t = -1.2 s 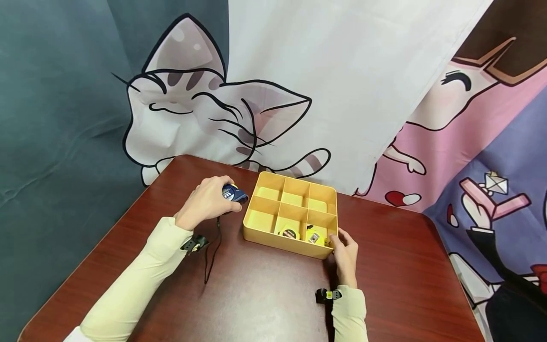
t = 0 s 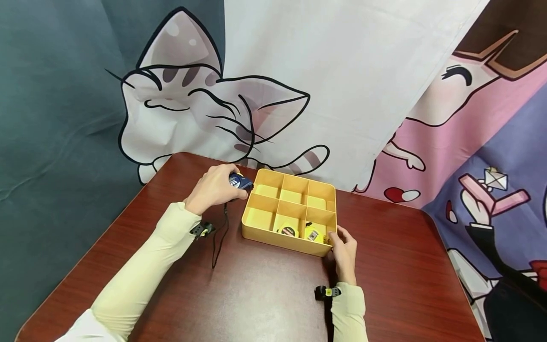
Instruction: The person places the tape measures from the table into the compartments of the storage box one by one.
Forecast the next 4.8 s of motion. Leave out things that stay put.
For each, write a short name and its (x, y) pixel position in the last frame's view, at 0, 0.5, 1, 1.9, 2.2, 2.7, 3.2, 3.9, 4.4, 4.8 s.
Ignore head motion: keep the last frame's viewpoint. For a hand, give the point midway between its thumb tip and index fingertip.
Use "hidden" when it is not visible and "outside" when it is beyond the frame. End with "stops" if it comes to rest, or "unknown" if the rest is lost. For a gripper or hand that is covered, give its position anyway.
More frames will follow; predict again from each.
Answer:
dark blue tape measure with strap: (239, 181) (243, 177) (249, 173) (253, 167) (257, 164) (262, 155) (262, 149) (262, 153) (263, 159) (265, 167)
left hand: (242, 184) (247, 181) (252, 177) (254, 171) (258, 166) (262, 159) (262, 152) (262, 155) (263, 161) (265, 170)

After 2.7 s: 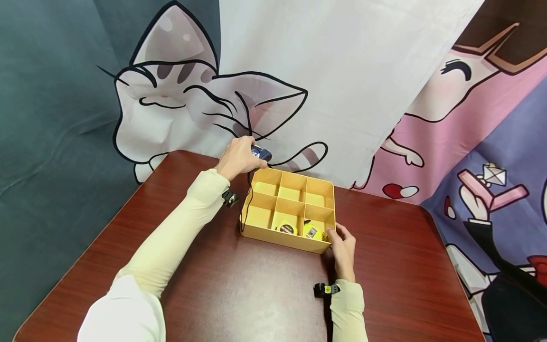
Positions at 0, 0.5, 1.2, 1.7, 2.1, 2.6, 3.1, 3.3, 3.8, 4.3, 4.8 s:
dark blue tape measure with strap: (260, 153) (260, 147) (260, 151) (260, 157) (263, 165) (265, 173) (265, 181) (265, 184) (265, 189) (267, 192) (269, 198)
left hand: (260, 157) (260, 149) (259, 153) (261, 159) (262, 168) (264, 177) (265, 186) (264, 188) (263, 194) (266, 196) (267, 202)

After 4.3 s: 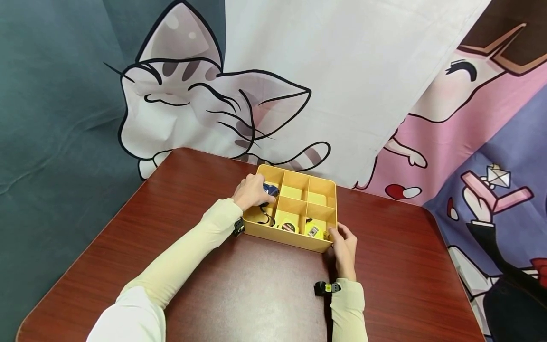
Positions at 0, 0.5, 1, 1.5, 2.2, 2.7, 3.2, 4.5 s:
dark blue tape measure with strap: (269, 190) (272, 197) (272, 199) (273, 201) (271, 206) (271, 209) stops
left hand: (269, 194) (270, 200) (271, 202) (271, 205) (270, 211) (270, 213) stops

